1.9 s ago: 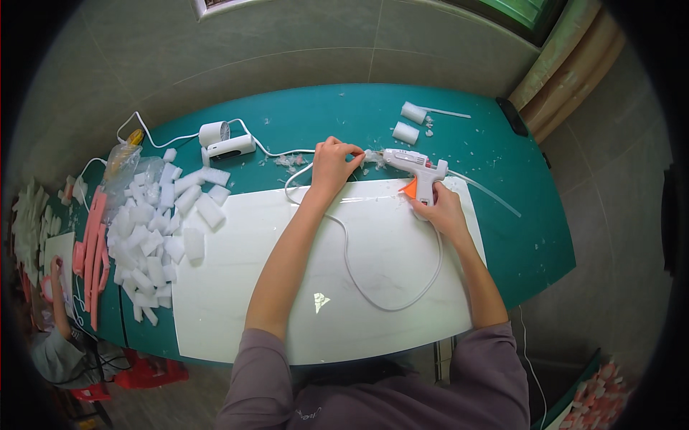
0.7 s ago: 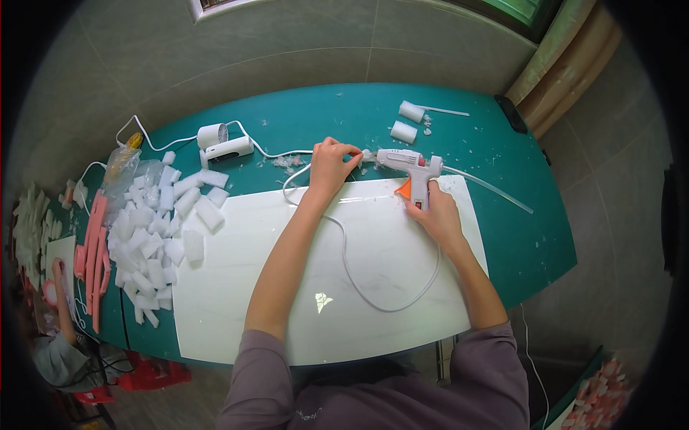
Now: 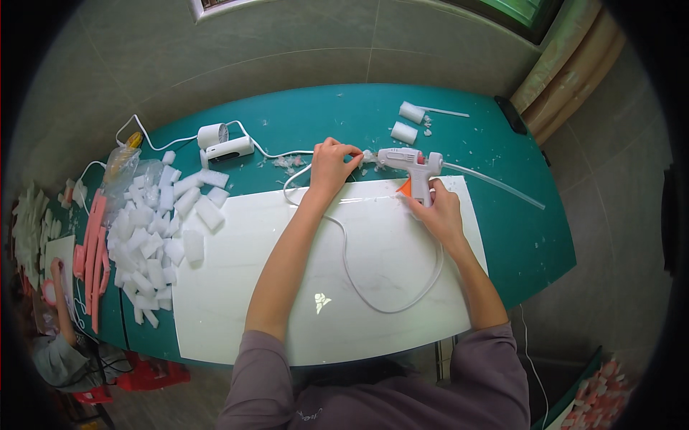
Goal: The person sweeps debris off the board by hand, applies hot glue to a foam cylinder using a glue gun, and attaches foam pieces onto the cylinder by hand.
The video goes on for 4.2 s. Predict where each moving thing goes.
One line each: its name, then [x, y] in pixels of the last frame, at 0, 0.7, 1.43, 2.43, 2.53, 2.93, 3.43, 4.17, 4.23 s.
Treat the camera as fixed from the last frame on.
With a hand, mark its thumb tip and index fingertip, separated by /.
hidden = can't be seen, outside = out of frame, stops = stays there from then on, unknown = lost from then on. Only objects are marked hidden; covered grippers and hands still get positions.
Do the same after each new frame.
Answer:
left hand: [358, 159]/[356, 155] [359, 157]/[358, 155] [360, 158]/[358, 154] [349, 142]/[348, 141] stops

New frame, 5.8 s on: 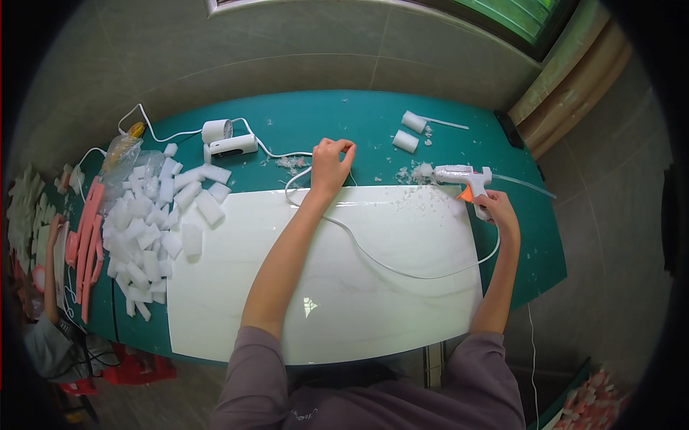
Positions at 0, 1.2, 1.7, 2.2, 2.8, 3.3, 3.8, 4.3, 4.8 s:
white hot glue gun with orange trigger: [472, 180] [435, 162] [450, 157] [450, 152] [467, 149] [461, 146] [460, 148] [482, 142] [500, 148]
ragged white foam and glue scrap: [423, 172] [380, 151] [370, 140] [370, 152] stops
right hand: [474, 198]/[477, 202] [433, 196]/[437, 178] [450, 188]/[451, 182] [459, 180]/[458, 189] [468, 173]/[467, 184] [474, 174]/[458, 175] [471, 175]/[458, 177] [484, 172]/[477, 180] [498, 169]/[493, 178]

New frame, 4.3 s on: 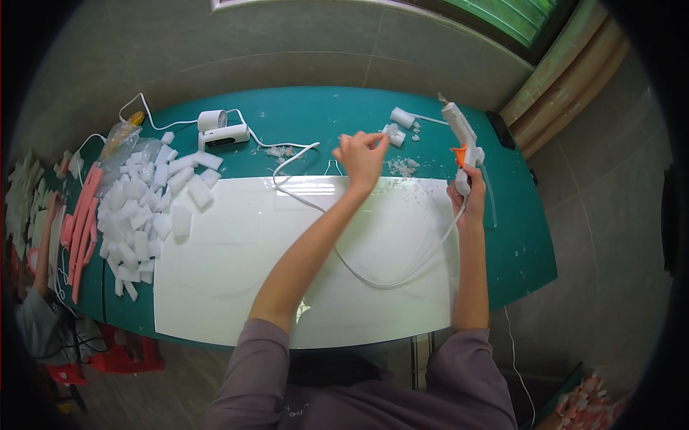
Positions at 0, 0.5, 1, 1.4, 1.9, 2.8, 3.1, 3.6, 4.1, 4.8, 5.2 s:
white hot glue gun with orange trigger: [466, 134] [485, 142] [509, 143] [459, 136] [474, 134] [469, 136] [465, 136] [485, 134] [483, 135] [475, 134] [494, 135]
left hand: [385, 138]/[383, 139] [370, 149]/[367, 149] [365, 157]/[360, 157] [340, 193]/[345, 182] [400, 152]/[391, 124] [432, 134]/[442, 149] [374, 108]/[380, 108] [293, 102]/[288, 101] [359, 100]/[352, 70] [422, 143]/[414, 138] [298, 104]/[291, 104]
right hand: [468, 164]/[461, 172] [484, 163]/[479, 171] [493, 164]/[489, 165] [450, 169]/[446, 169] [472, 170]/[464, 173] [473, 170]/[455, 163] [469, 168]/[458, 171] [481, 166]/[476, 173] [480, 167]/[473, 173] [482, 167]/[461, 158] [496, 168]/[475, 157]

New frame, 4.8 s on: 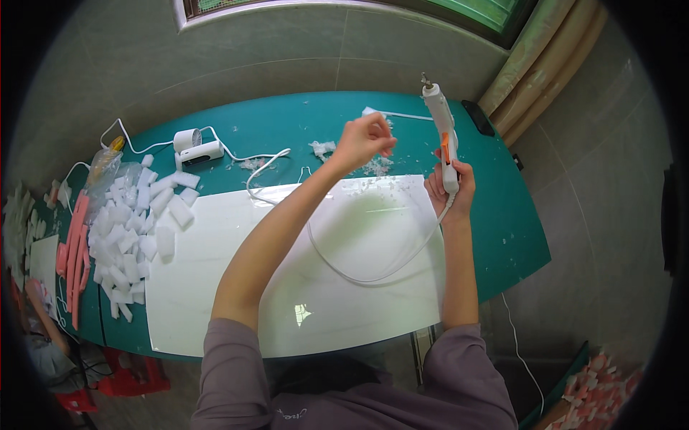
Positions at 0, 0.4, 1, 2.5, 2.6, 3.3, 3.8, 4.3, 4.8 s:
white hot glue gun with orange trigger: [446, 126] [466, 124] [486, 133] [450, 138] [449, 144] [442, 153] [449, 131] stops
left hand: [393, 141]/[385, 136] [268, 115]/[262, 115] [236, 126]/[239, 127] [301, 125]/[300, 121] [305, 125]/[302, 124] [319, 149]/[310, 152] [298, 145]/[293, 144] [305, 140]/[298, 141] [312, 136]/[308, 123]
right hand: [455, 159]/[433, 152] [471, 158]/[449, 149] [474, 154]/[470, 154] [443, 160]/[441, 164] [444, 164]/[446, 170] [435, 177]/[444, 175] [437, 163]/[450, 152] stops

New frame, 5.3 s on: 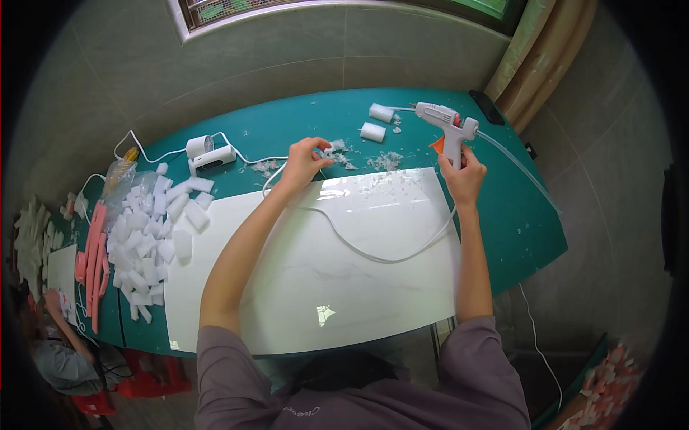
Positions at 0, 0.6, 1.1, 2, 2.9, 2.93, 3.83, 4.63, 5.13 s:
white hot glue gun with orange trigger: [450, 124] [447, 125] [450, 126] [471, 187] [472, 177] stops
left hand: [331, 163]/[328, 148] [319, 149]/[314, 136] [234, 114]/[232, 107] [294, 285]/[296, 273] [377, 212]/[378, 180] [377, 210]/[376, 180] [369, 194]/[371, 191] [377, 186]/[380, 173] [370, 195]/[371, 191]
right hand: [441, 156]/[453, 145] [438, 157]/[451, 145] [440, 157]/[451, 147] [472, 204]/[472, 208] [470, 195]/[480, 204] [470, 195]/[480, 204] [362, 349]/[372, 346] [358, 365]/[366, 359] [358, 365]/[366, 360]

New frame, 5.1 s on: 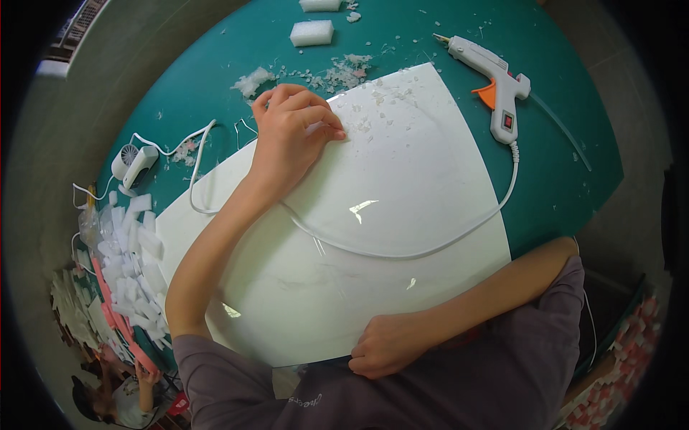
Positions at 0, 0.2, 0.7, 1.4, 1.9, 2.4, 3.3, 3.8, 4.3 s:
pink-rimmed foam cylinder: hidden hidden hidden hidden [128, 374] [128, 374] [133, 355] [164, 299] [272, 270]
left hand: [336, 132]/[334, 126] [330, 130]/[330, 123] [333, 133]/[338, 127] [309, 99]/[323, 76] [354, 149]/[352, 139] [97, 309]/[62, 300] [143, 357]/[118, 337] [202, 343]/[118, 268] [281, 321]/[216, 276]
right hand: [364, 371]/[375, 359] [364, 371]/[374, 359] [365, 372]/[373, 360] [373, 370]/[379, 359] [379, 353]/[385, 348] [377, 347]/[382, 343] [374, 353]/[382, 345] [358, 356]/[372, 349] [528, 128]/[543, 134]

